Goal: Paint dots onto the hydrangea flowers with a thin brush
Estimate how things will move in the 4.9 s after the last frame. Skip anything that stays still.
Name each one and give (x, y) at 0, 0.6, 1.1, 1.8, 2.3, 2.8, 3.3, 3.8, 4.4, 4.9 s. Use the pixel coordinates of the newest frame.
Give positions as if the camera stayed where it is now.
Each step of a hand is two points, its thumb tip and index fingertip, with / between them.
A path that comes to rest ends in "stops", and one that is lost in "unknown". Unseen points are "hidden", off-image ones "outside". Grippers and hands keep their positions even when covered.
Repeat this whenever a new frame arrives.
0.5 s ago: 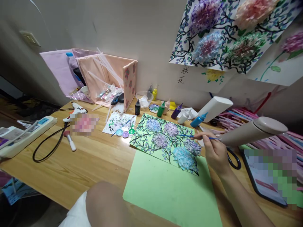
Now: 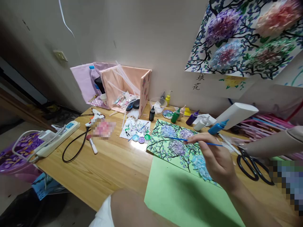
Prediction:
thin blue paintbrush: (193, 141) (143, 134) (153, 139) (238, 155) (222, 157) (219, 156) (220, 155) (235, 159) (146, 134) (146, 134)
right hand: (200, 143)/(189, 142) (145, 133)/(143, 137) (152, 138)/(147, 139) (239, 156)/(230, 154) (226, 160)/(220, 158) (223, 158)/(217, 156) (224, 158)/(218, 156) (236, 159)/(226, 157) (148, 135)/(144, 137) (148, 133)/(144, 136)

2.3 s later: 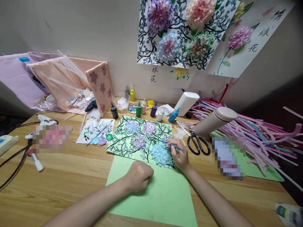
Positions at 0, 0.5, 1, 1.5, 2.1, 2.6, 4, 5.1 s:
thin blue paintbrush: (169, 144) (168, 144) (169, 143) (174, 145) (96, 138) (94, 138) (166, 134) (164, 134)
left hand: (144, 176)/(145, 180) (144, 177)/(146, 181) (144, 177)/(146, 181) (146, 178)/(147, 181) (152, 189)/(160, 180) unknown
right hand: (172, 146)/(168, 146) (171, 145)/(166, 145) (171, 144)/(167, 144) (175, 145)/(169, 145) (97, 140)/(94, 143) (96, 138)/(93, 141) (165, 132)/(162, 136) (163, 133)/(161, 137)

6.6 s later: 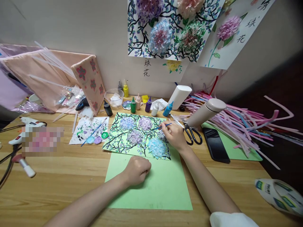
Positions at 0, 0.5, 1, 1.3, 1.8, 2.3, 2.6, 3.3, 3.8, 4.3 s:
thin blue paintbrush: (162, 126) (163, 126) (164, 124) (167, 124) (166, 125) (166, 125) (165, 125) (130, 135) (91, 139) (88, 139)
left hand: (142, 171)/(144, 175) (143, 170)/(144, 175) (142, 170)/(144, 174) (142, 170)/(144, 175) (143, 170)/(144, 175) (143, 170)/(144, 175) (143, 170)/(144, 175) (146, 172)/(146, 175) (149, 180)/(151, 180) (149, 179)/(150, 180)
right hand: (162, 125)/(160, 129) (162, 124)/(160, 129) (163, 123)/(161, 128) (165, 123)/(163, 127) (164, 124)/(162, 128) (165, 124)/(163, 128) (164, 124)/(163, 130) (134, 134)/(129, 137) (87, 142)/(88, 144) (86, 141)/(86, 143)

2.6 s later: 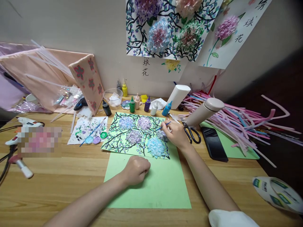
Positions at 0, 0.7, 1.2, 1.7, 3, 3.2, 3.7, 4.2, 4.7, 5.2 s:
thin blue paintbrush: (164, 124) (129, 135) (90, 139) (86, 139) (172, 125) (173, 125) (173, 125) (171, 126) stops
left hand: (142, 170)/(143, 174) (145, 172)/(145, 175) (148, 179)/(150, 180) (149, 179)/(149, 179) (142, 170)/(144, 175) stops
right hand: (163, 124)/(162, 129) (133, 134)/(128, 137) (86, 141)/(86, 144) (85, 141)/(85, 143) (170, 124)/(167, 129) (171, 124)/(168, 129) (171, 123)/(168, 128) (170, 124)/(166, 128) stops

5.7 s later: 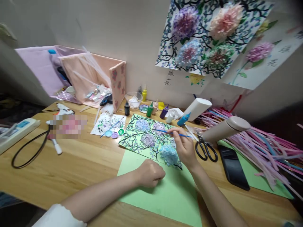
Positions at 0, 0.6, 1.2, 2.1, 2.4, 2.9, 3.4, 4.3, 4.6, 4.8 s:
thin blue paintbrush: (173, 133) (112, 137) (164, 125) (191, 137) (191, 138) (191, 138) (192, 137) (114, 133) (114, 131) (119, 128)
left hand: (155, 177)/(156, 180) (160, 181)/(161, 181) (156, 179)/(155, 180) (156, 174)/(155, 177) (156, 174)/(155, 178) (156, 173)/(155, 178) (155, 175)/(155, 178) (160, 181)/(162, 179) (158, 181)/(159, 180) (157, 180)/(156, 180)
right hand: (173, 133)/(166, 133) (112, 137)/(110, 138) (162, 125)/(157, 125) (191, 136)/(186, 137) (191, 136)/(186, 137) (191, 136)/(187, 137) (195, 136)/(190, 137) (115, 134)/(111, 135) (115, 133)/(111, 135) (122, 130)/(117, 132)

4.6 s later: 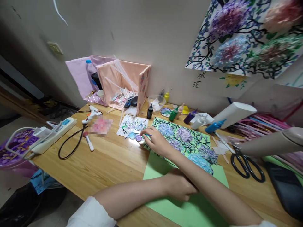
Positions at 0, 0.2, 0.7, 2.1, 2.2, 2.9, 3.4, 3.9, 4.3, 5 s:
thin blue paintbrush: (143, 134) (149, 132) (238, 144) (230, 141) (230, 142) (162, 134) (140, 132) (163, 132) (229, 128) (223, 131)
left hand: (189, 193)/(189, 191) (186, 191)/(186, 191) (184, 186)/(185, 190) (187, 184)/(188, 189) (187, 184)/(188, 189) (187, 191)/(186, 192) (190, 194)/(190, 192) (187, 193)/(186, 192) (183, 187)/(184, 189) (188, 186)/(187, 189)
right hand: (143, 136)/(140, 137) (153, 134)/(148, 135) (244, 140)/(235, 142) (237, 141)/(227, 142) (236, 141)/(226, 142) (162, 134)/(156, 137) (140, 133)/(138, 136) (164, 131)/(157, 133) (227, 126)/(218, 133) (221, 129)/(212, 133)

